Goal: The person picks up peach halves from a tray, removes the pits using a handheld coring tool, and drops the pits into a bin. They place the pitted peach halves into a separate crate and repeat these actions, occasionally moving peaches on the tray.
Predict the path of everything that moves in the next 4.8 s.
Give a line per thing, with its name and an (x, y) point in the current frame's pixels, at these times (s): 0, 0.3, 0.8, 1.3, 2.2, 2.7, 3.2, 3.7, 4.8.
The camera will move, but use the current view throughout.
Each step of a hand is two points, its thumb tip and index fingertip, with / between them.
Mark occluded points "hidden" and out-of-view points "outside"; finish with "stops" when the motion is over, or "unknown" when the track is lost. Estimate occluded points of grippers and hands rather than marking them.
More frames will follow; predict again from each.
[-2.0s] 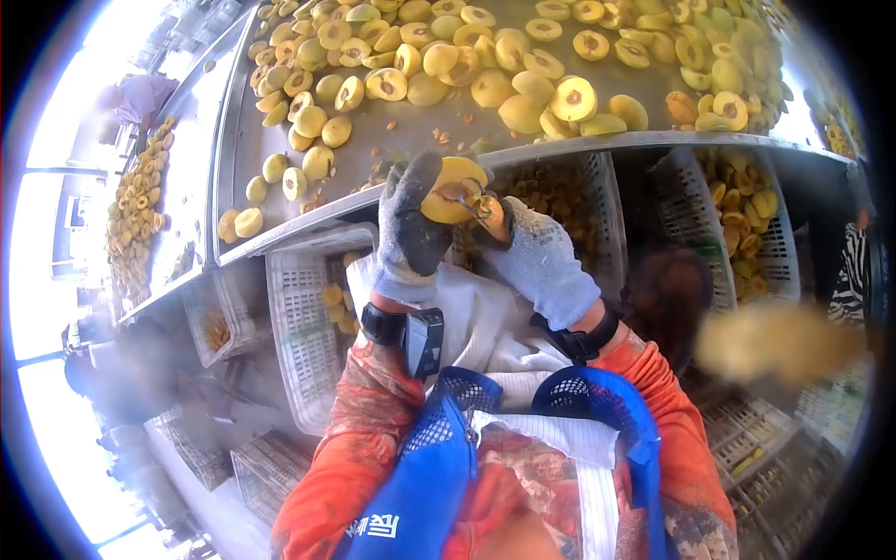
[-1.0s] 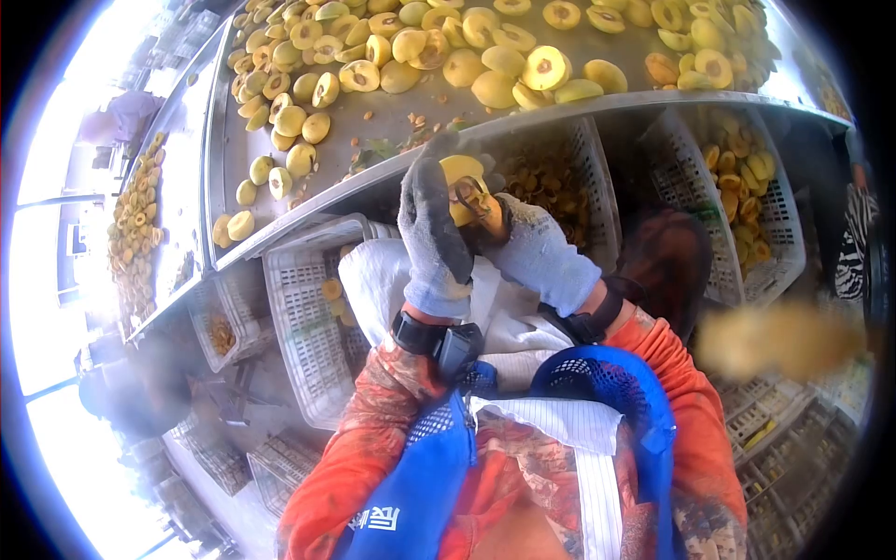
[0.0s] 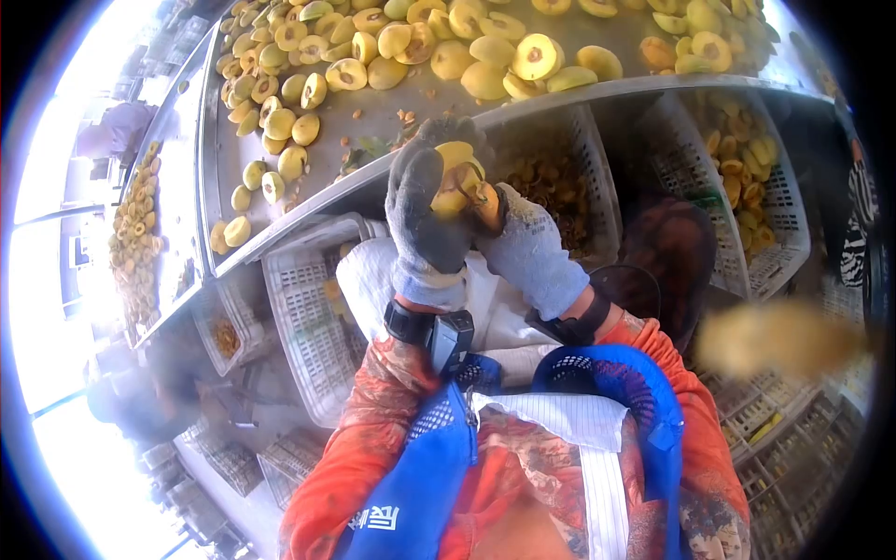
wooden-handled coring tool: (483, 200) (476, 203) (494, 215) (454, 226) (419, 196) (438, 199) (448, 229) (540, 137) (475, 92)
yellow peach half: (455, 178) (451, 177) (496, 174) (396, 191) hidden hidden hidden hidden hidden
yellow peach half: (293, 162) (293, 162) (293, 162) (293, 162) (340, 171) (406, 183) (441, 189) (294, 250) hidden
yellow peach half: (536, 57) (536, 57) (536, 57) (536, 57) (536, 57) (536, 57) (536, 57) (536, 57) (441, 59)
left hand: (419, 157)/(445, 123) (420, 163)/(443, 124) (483, 144)/(493, 136) (381, 175)/(390, 158) (320, 161)/(323, 140) (404, 164)/(400, 145) (420, 158)/(430, 145) (279, 238)/(265, 215) (390, 115)/(369, 92)
right hand: (473, 224)/(481, 205) (463, 224)/(465, 204) (491, 259)/(484, 256) (470, 270)/(453, 268) (419, 222)/(432, 193) (429, 223)/(440, 196) (437, 270)/(436, 261) (529, 161)/(533, 138) (461, 115)/(467, 83)

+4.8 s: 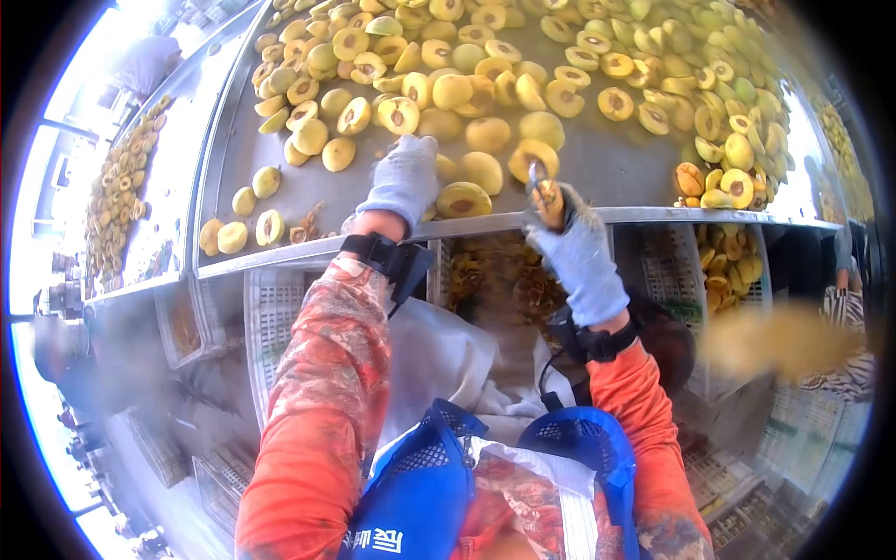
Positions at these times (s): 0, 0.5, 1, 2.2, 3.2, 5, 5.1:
wooden-handled coring tool: (546, 199) (530, 249) (474, 308) (551, 307) (503, 280) (551, 344) (566, 315)
yellow peach half: (533, 161) (485, 236) (452, 306) (330, 314) hidden hidden hidden
yellow peach half: hidden hidden (478, 204) (478, 204) (478, 262) (482, 282) (385, 280)
left hand: (437, 177)/(422, 144) (470, 235)/(458, 177) (429, 263)/(455, 242) (323, 262)/(301, 223) (448, 233)/(467, 197) (453, 242)/(473, 229) (367, 235)/(377, 221)
right hand: (527, 218)/(540, 186) (483, 279)/(475, 265) (465, 328)/(482, 302) (540, 334)/(547, 323) (492, 307)/(511, 277) (541, 387)/(529, 377) (551, 357)/(544, 341)

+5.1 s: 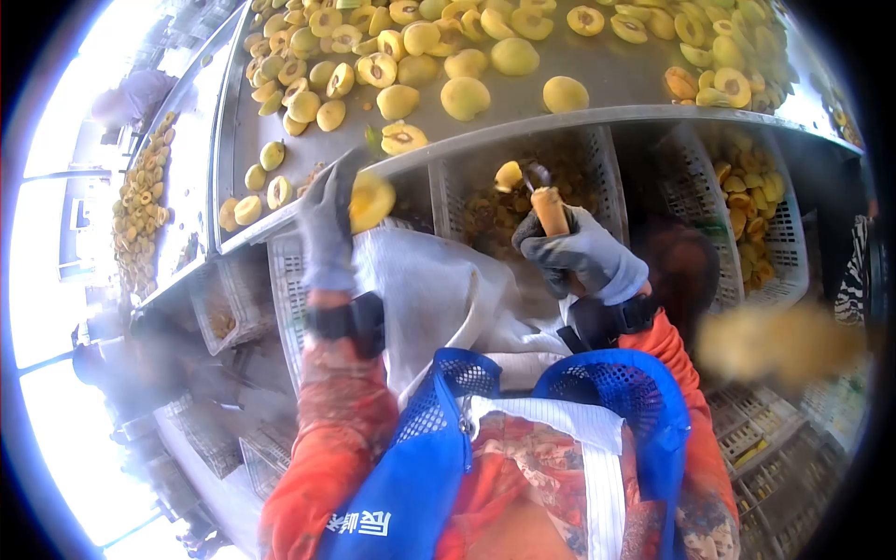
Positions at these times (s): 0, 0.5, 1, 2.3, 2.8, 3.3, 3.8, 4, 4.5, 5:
wooden-handled coring tool: (547, 206) (532, 210) (457, 208) (480, 250) (544, 221) (526, 210) (464, 203) (469, 223) (478, 234) (473, 240)
yellow peach half: (403, 139) (410, 131) (404, 182) (483, 215) (325, 249) hidden hidden hidden hidden hidden
yellow peach half: (398, 101) (398, 101) (398, 101) (398, 101) (398, 101) (387, 109) (432, 182) (445, 199) (464, 199) (461, 198)
left hand: (345, 163)/(356, 151) (420, 123)/(403, 108) (385, 166)/(400, 133) (486, 185)/(498, 175) (316, 193)/(301, 176) (409, 91)/(388, 82) (393, 145)/(432, 143) (412, 149)/(447, 153) (440, 164)/(458, 152) (432, 171)/(447, 150)
right hand: (537, 250)/(531, 239) (525, 233)/(536, 213) (454, 237)/(468, 206) (476, 304)/(468, 291) (542, 241)/(554, 224) (518, 230)/(532, 212) (458, 228)/(472, 203) (461, 242)/(472, 225) (461, 268)/(462, 255) (460, 268)/(456, 257)

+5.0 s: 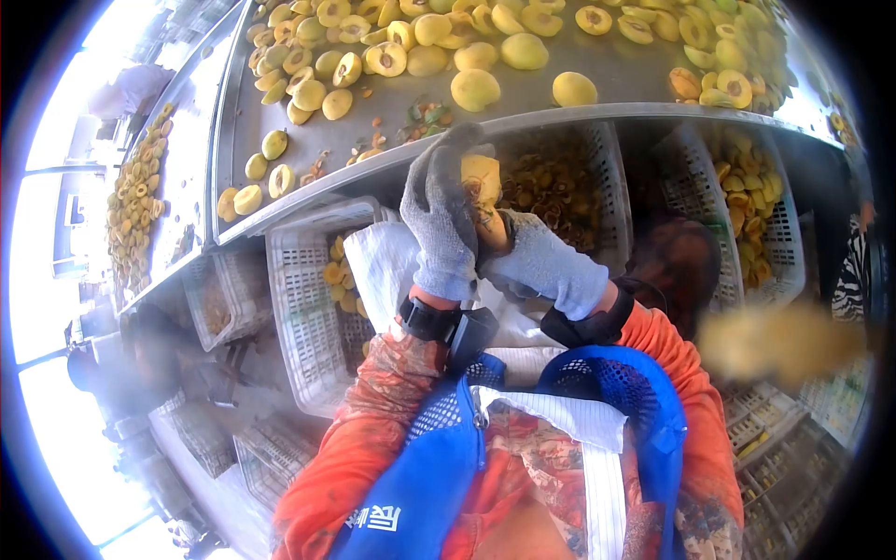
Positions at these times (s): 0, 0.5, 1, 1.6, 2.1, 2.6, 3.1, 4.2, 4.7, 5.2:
wooden-handled coring tool: (490, 225) (506, 247) (545, 207) (571, 198) (491, 181) (519, 206) (516, 226) (520, 238) (508, 249) (519, 260)
yellow peach half: (480, 182) (510, 202) (351, 204) hidden hidden hidden hidden hidden hidden hidden
yellow peach half: (475, 90) (475, 90) (475, 90) (468, 78) (458, 152) (495, 161) (486, 173) (488, 181) (487, 199) (529, 215)
left hand: (454, 153)/(467, 134) (498, 172)/(507, 157) (346, 182)/(345, 156) (476, 88)/(470, 63) (427, 133)/(454, 117) (492, 148)/(485, 129) (490, 179)/(456, 135) (499, 183)/(462, 134) (508, 190)/(503, 151) (543, 201)/(555, 185)
right hand: (477, 253)/(472, 243) (503, 291)/(499, 288) (535, 249)/(528, 246) (568, 210)/(582, 198) (481, 206)/(497, 179) (494, 232)/(492, 220) (493, 263)/(491, 250) (498, 275)/(498, 263) (501, 297)/(491, 287) (522, 310)/(512, 302)

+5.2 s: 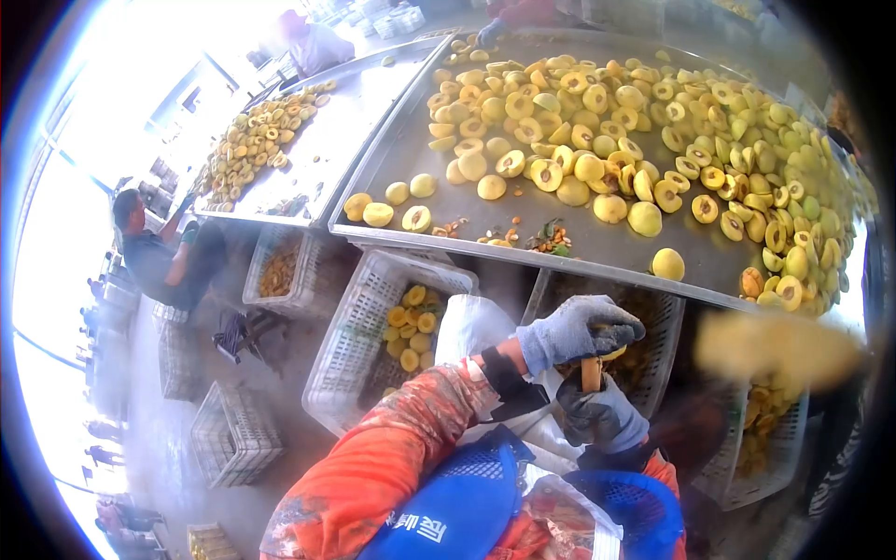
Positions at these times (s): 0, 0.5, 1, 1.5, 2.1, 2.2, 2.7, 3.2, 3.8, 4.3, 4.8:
wooden-handled coring tool: (591, 371) (610, 361) (615, 357) (616, 313) (596, 341) (596, 342) (583, 356) (593, 366) (605, 361) (598, 367) (617, 338)
yellow peach half: (668, 265) (668, 265) (671, 261) (605, 282) (590, 317) (592, 318) (599, 331) (590, 313) (617, 326) (545, 296) (487, 273)
left hand: (623, 338)/(635, 330) (448, 242)/(443, 220) (683, 270)/(677, 243) (603, 251)/(622, 252) (587, 293)/(611, 276) (585, 298)/(609, 275) (597, 310)/(613, 284) (610, 319)/(614, 285) (628, 323)/(642, 306) (618, 341)/(637, 333) (504, 266)/(504, 238)
right hand: (578, 406)/(571, 399) (606, 378)/(618, 370) (610, 373)/(620, 367) (599, 328)/(616, 315) (580, 352)/(594, 342) (578, 351)/(593, 342) (556, 370)/(570, 352) (560, 386)/(560, 370) (581, 391)/(577, 379) (578, 398)/(573, 387) (605, 367)/(602, 370)

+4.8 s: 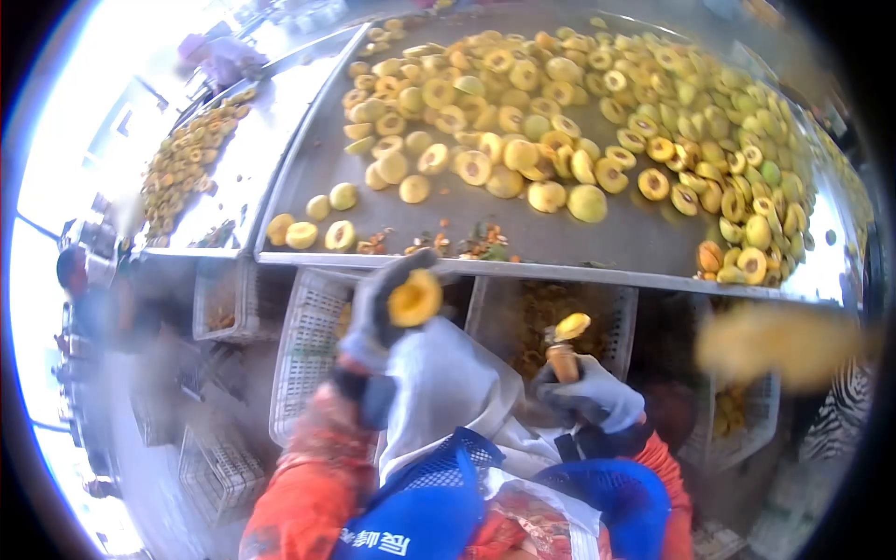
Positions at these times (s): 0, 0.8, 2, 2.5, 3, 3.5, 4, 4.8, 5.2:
wooden-handled coring tool: (563, 360) (556, 112) (537, 311) (524, 339) (536, 333) (542, 373) (566, 344) (519, 307) (517, 325)
yellow peach half: hidden hidden (521, 283) (533, 304) (542, 308) (559, 340) hidden hidden hidden
yellow peach half: hidden hidden (451, 224) (451, 224) (451, 224) (451, 224) (451, 224) (499, 277) (524, 286)
left hand: (430, 291)/(427, 257) (516, 132)/(517, 116) (528, 293)/(524, 250) (524, 271)/(531, 266) (526, 276)/(545, 270) (570, 319)/(578, 308) (432, 228)/(412, 190) (498, 285)/(493, 245) (519, 262)/(520, 245)
right hand: (552, 394)/(550, 393) (559, 124)/(558, 116) (522, 330)/(542, 310) (507, 354)/(518, 341) (521, 348)/(535, 327) (529, 408)/(523, 400) (561, 365)/(576, 347) (503, 323)/(527, 303) (493, 344)/(496, 340)

